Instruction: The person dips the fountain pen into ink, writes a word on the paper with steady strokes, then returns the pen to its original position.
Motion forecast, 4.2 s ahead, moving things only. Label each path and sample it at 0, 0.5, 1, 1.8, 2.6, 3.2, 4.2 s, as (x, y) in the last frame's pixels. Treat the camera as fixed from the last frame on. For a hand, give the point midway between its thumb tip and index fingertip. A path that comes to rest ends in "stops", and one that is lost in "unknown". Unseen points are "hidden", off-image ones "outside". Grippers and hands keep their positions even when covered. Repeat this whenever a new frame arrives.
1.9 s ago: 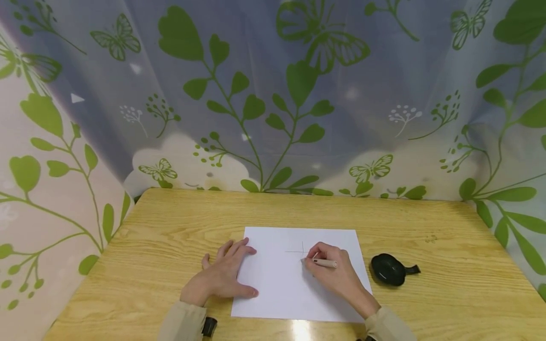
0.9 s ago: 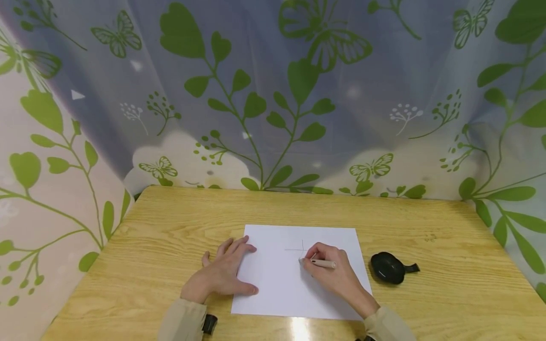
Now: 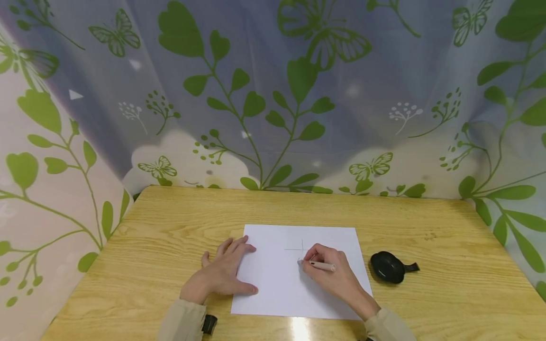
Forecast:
beige fountain pen: (319, 264) (318, 267) (316, 269) (330, 253) (327, 252) stops
right hand: (302, 259) (300, 261) (298, 262) (311, 247) stops

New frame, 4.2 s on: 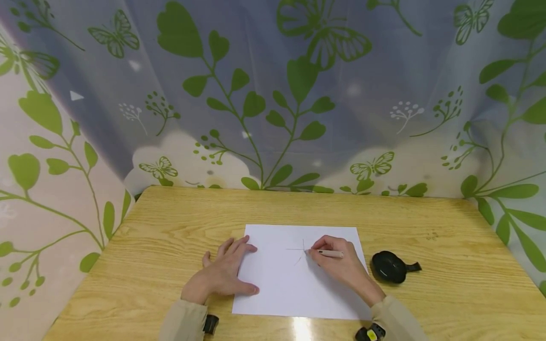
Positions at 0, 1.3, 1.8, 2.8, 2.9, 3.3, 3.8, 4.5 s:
beige fountain pen: (327, 253) (331, 257) (333, 260) (340, 265) (340, 265) (342, 267) (345, 266) (360, 263)
right hand: (308, 248) (313, 253) (315, 256) (321, 260) (321, 261) (322, 261) (324, 259) (337, 254)

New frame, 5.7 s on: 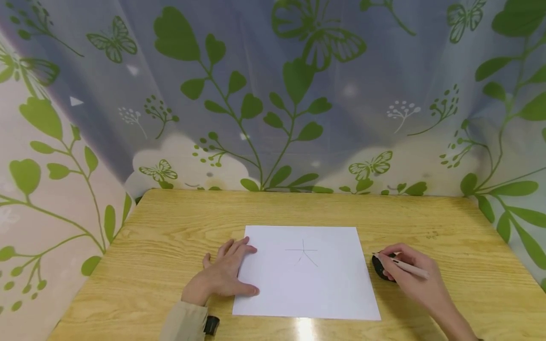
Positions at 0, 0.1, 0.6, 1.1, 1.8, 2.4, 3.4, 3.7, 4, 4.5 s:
beige fountain pen: (402, 265) (406, 264) (412, 259) (409, 251) (423, 271) (419, 277) (416, 284) stops
right hand: (372, 250) (376, 250) (386, 249) (393, 249) (410, 253) (409, 264) (403, 270) stops

